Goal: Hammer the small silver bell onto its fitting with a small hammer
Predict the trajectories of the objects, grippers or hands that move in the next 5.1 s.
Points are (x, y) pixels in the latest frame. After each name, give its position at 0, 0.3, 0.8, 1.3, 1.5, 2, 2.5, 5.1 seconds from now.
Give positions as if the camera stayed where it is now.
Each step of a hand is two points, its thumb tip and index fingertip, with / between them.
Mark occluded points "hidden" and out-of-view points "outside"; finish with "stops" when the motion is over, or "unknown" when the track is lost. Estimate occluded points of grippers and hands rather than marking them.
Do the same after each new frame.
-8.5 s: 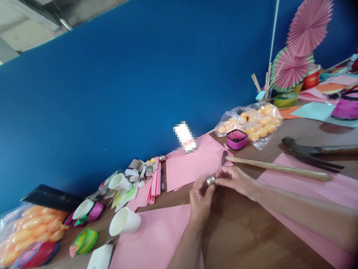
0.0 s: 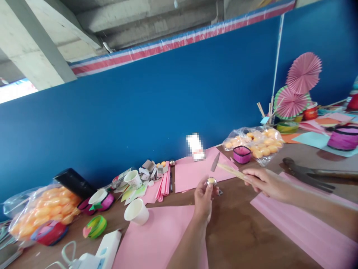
small wooden-handled hammer: (241, 176) (239, 178) (240, 181) (240, 178) (241, 176) (238, 182) (237, 186) (263, 179)
left hand: (211, 184)/(207, 175) (209, 183)/(207, 174) (214, 186)/(208, 175) (212, 184)/(209, 177) (210, 183)/(210, 179) (206, 181)/(211, 180) stops
right hand: (243, 175)/(248, 186) (242, 177)/(248, 188) (243, 180)/(248, 190) (245, 180)/(249, 189) (246, 181)/(247, 188) (243, 184)/(239, 185) (244, 187)/(238, 186) (242, 176)/(236, 170)

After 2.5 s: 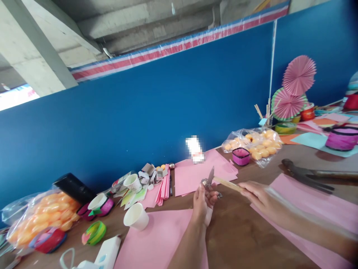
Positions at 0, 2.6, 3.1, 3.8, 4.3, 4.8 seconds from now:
small wooden-handled hammer: (237, 188) (262, 180) (260, 177) stops
small silver bell with yellow insert: (205, 183) (207, 184) (207, 185) (213, 186) stops
left hand: (203, 183)/(210, 183) (203, 183)/(210, 185) (210, 186)/(206, 178) (211, 186)/(210, 179) (214, 188)/(211, 182) (211, 186)/(210, 181)
right hand: (244, 189)/(238, 189) (242, 178)/(235, 172) (217, 189)/(210, 180) (219, 190)/(214, 180) (218, 191)/(213, 182) (218, 190)/(214, 180)

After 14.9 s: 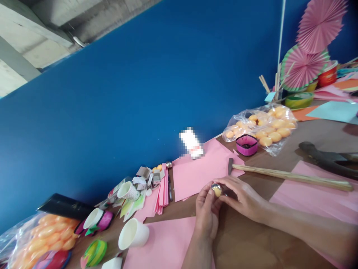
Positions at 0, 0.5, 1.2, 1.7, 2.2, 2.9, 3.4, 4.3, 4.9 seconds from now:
small silver bell with yellow insert: (217, 190) (217, 190) (217, 189) (218, 190) (219, 191) stops
left hand: (211, 189)/(213, 182) (212, 190)/(213, 183) (211, 191)/(212, 181) (212, 191)/(214, 181) (213, 191)/(215, 183) (215, 192)/(216, 182) (217, 195)/(213, 181) (214, 192)/(214, 182) (219, 196)/(216, 182)
right hand: (224, 194)/(214, 181) (224, 194)/(214, 184) (224, 194)/(217, 183) (225, 196)/(217, 182) (228, 198)/(214, 184) (225, 200)/(218, 187) (223, 202)/(213, 187) (222, 200)/(213, 185) (224, 197)/(215, 186)

